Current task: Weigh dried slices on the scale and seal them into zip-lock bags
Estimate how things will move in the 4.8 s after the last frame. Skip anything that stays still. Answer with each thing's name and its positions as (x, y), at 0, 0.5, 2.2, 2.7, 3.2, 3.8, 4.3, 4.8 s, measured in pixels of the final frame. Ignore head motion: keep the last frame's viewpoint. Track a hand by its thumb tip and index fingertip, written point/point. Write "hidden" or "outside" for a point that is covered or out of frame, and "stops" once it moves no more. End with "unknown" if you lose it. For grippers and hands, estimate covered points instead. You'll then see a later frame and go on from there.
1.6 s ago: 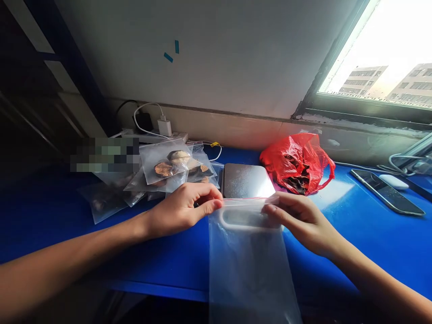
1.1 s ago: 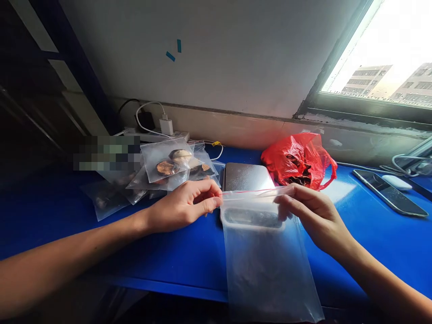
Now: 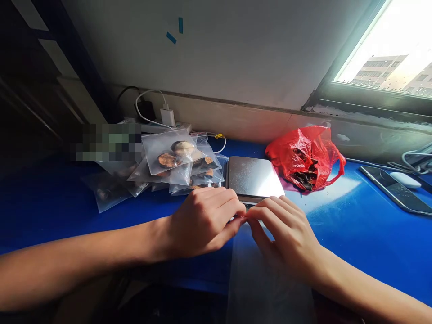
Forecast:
clear zip-lock bag: (270, 279) (271, 282) (259, 247) (337, 238) (365, 235) (362, 218) stops
clear zip-lock bag: (169, 153) (169, 153) (169, 153) (169, 153) (167, 154) (164, 146) (158, 144) (145, 132)
dried slices: (175, 155) (175, 155) (175, 155) (175, 155) (175, 156) (169, 150) (167, 157) (156, 160)
left hand: (247, 218)/(242, 221) (238, 208)/(234, 215) (223, 195)/(237, 195) (169, 141)/(160, 129) (165, 144)/(157, 132) (158, 139)/(155, 130) (159, 122)/(161, 112) (161, 123)/(164, 108)
right hand: (254, 220)/(248, 225) (257, 212)/(256, 221) (273, 196)/(271, 203) unknown

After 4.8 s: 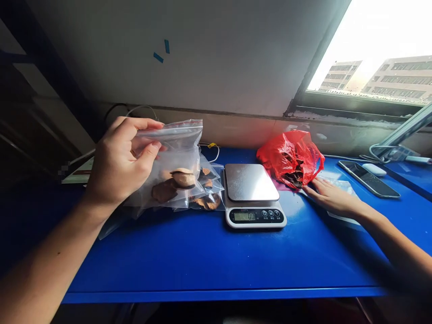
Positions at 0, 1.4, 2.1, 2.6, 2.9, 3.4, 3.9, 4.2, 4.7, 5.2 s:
clear zip-lock bag: (169, 165) (221, 251) (225, 259) (223, 268) (222, 269) (226, 273) (225, 274) (225, 275) (223, 284) (225, 282)
dried slices: (173, 184) (219, 275) (223, 280) (221, 286) (223, 292) (225, 294) (225, 294) (225, 297) (224, 308) (225, 301)
left hand: (161, 142)/(163, 128) (218, 205)/(233, 190) (220, 203)/(225, 193) (224, 207)/(228, 210) (228, 209)/(232, 214) (232, 210)/(233, 213) (235, 213)/(233, 216) (235, 214)/(233, 218) (236, 224)/(238, 227) (237, 221)/(232, 227)
right hand: (303, 188)/(300, 182) (257, 203)/(254, 195) (256, 211)/(246, 210) (252, 217)/(242, 218) (247, 214)/(241, 211) (246, 213)/(242, 217) (247, 215)/(237, 213) (247, 219)/(237, 219) (241, 227)/(247, 231) (247, 218)/(248, 228)

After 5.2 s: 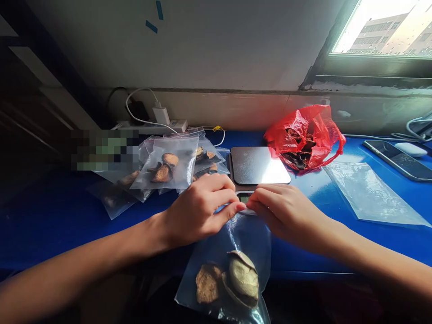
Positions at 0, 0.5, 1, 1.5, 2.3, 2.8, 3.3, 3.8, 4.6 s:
clear zip-lock bag: (228, 263) (228, 265) (227, 266) (227, 268) (230, 271) stops
dried slices: (228, 280) (227, 281) (226, 282) (226, 285) (228, 283) (225, 291) (229, 284) (226, 290) (227, 288)
left hand: (241, 205)/(236, 211) (237, 205)/(233, 209) (237, 202)/(235, 207) (239, 204)/(234, 212) (240, 212)/(241, 215) (242, 207)/(238, 214) (241, 211)/(243, 209) (241, 207)/(237, 213) (245, 215)/(243, 209)
right hand: (252, 201)/(254, 212) (247, 207)/(252, 214) (249, 208)/(258, 215) (250, 208)/(255, 216) (248, 208)/(254, 218) (245, 214)/(248, 220) (249, 204)/(258, 217) (244, 216)/(248, 221) (246, 204)/(255, 219)

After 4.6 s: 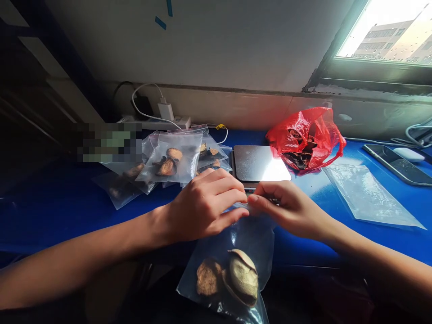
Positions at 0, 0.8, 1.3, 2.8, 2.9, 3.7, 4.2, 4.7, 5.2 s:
clear zip-lock bag: (229, 263) (230, 259) (231, 257) (228, 257) (228, 257) (228, 258) (227, 248) (223, 245) (226, 244)
dried slices: (228, 276) (228, 279) (227, 276) (225, 274) (225, 274) (224, 275) (221, 267) (216, 259) (219, 257)
left hand: (247, 209)/(245, 203) (245, 201)/(246, 201) (241, 195)/(240, 199) (243, 200)/(253, 204) (246, 201)/(251, 204) (249, 209)/(258, 216) (246, 197)/(254, 194) (249, 193)/(252, 192) (250, 200)/(254, 202)
right hand: (248, 198)/(256, 214) (247, 193)/(257, 212) (248, 190)/(259, 209) (250, 190)/(261, 208) (249, 191)/(259, 208) (248, 196)/(260, 210) (251, 180)/(257, 200) (252, 183)/(257, 201) (251, 187)/(264, 201)

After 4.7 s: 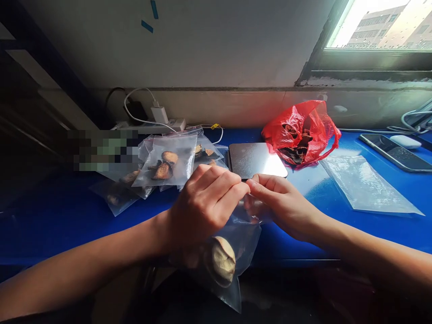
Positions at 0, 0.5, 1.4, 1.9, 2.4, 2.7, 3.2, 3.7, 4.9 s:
clear zip-lock bag: (219, 245) (223, 243) (214, 232) (212, 230) (211, 223) (211, 221) (207, 176) (206, 163) (355, 125)
dried slices: (213, 259) (217, 257) (206, 241) (202, 236) (201, 229) (201, 229) (213, 203) (224, 202) hidden
left hand: (243, 192)/(246, 191) (245, 198)/(249, 200) (234, 189)/(235, 196) (231, 189)/(234, 186) (224, 181)/(230, 171) (221, 178)/(225, 171) (184, 133)/(172, 129) (128, 97)/(116, 109) (285, 118)/(284, 120)
right hand: (245, 181)/(253, 199) (246, 186)/(260, 198) (257, 199)/(245, 202) (248, 211)/(250, 214) (251, 207)/(257, 214) (253, 206)/(261, 216) (270, 170)/(265, 169) (250, 189)/(229, 207) (377, 118)/(380, 137)

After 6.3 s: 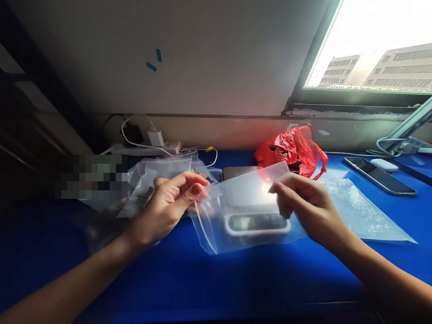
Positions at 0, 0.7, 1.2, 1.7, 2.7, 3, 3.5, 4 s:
clear zip-lock bag: (246, 209) (239, 274) (249, 293) (264, 267) (282, 305) (284, 304) (278, 298) (273, 294)
left hand: (206, 187)/(207, 188) (224, 219)/(229, 220) (235, 232)/(239, 231) (219, 213)/(213, 227) (241, 241)/(236, 247) (243, 241)/(238, 247) (233, 234)/(232, 237) (234, 231)/(233, 236)
right hand: (275, 185)/(274, 197) (263, 205)/(259, 208) (260, 225)/(262, 237) (281, 206)/(287, 220) (248, 241)/(242, 240) (248, 241)/(250, 248) (252, 227)/(255, 236) (252, 225)/(255, 232)

